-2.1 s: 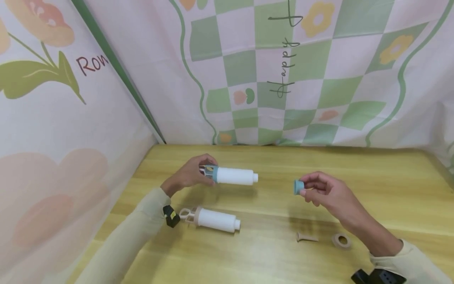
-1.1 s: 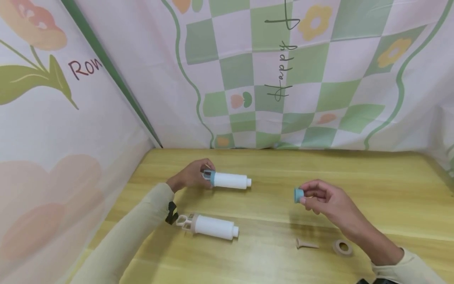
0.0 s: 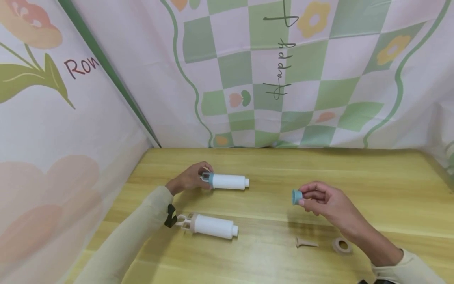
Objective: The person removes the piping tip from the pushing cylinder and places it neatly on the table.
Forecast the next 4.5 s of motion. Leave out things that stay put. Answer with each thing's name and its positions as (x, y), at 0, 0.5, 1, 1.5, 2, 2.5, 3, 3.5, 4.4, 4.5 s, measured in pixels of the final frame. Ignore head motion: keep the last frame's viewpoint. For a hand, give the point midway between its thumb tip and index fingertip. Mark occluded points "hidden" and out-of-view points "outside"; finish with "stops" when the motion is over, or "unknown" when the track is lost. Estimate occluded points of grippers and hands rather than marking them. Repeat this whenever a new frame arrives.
teal screw ring: (297, 197) (296, 197) (295, 196) (295, 198) (299, 200) (300, 202) (299, 204) (298, 207) (293, 214) (293, 215)
left hand: (221, 180) (219, 174) (211, 165) (215, 168) (229, 178) (243, 189) (257, 197) (266, 204) (283, 211) (285, 211)
right hand: (309, 195) (308, 195) (307, 195) (308, 196) (312, 198) (313, 200) (313, 203) (312, 205) (307, 212) (307, 212)

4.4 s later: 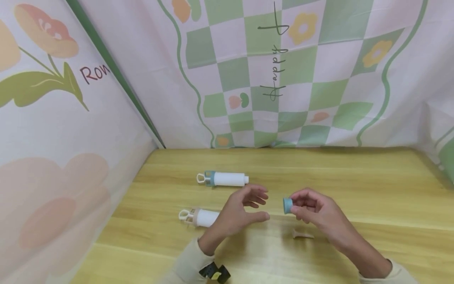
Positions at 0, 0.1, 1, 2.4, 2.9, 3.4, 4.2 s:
teal screw ring: (287, 206) (288, 206) (284, 208) (275, 205) (276, 207) stops
left hand: (278, 203) (280, 203) (290, 207) (284, 205) (285, 207) (287, 209) (287, 210)

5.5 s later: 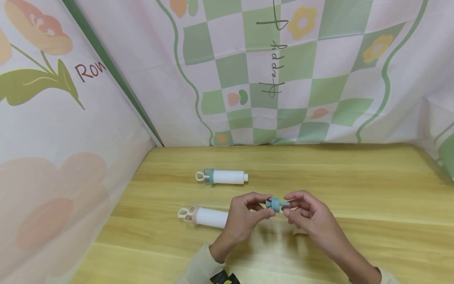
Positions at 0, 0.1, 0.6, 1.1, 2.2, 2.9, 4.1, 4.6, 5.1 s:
teal screw ring: (275, 204) (276, 205) (277, 206) (280, 206) (300, 196) (322, 183) (326, 175) (322, 178) (320, 183)
teal long piping tip: (282, 204) (282, 205) (282, 206) (281, 205) (282, 199) (287, 186) (299, 171) (298, 177) (295, 181)
left hand: (284, 205) (284, 204) (285, 206) (285, 205) (285, 201) (289, 189) (302, 177) (302, 180) (300, 184)
right hand: (294, 204) (294, 204) (289, 203) (291, 203) (311, 195) (333, 182) (335, 173) (331, 176) (328, 181)

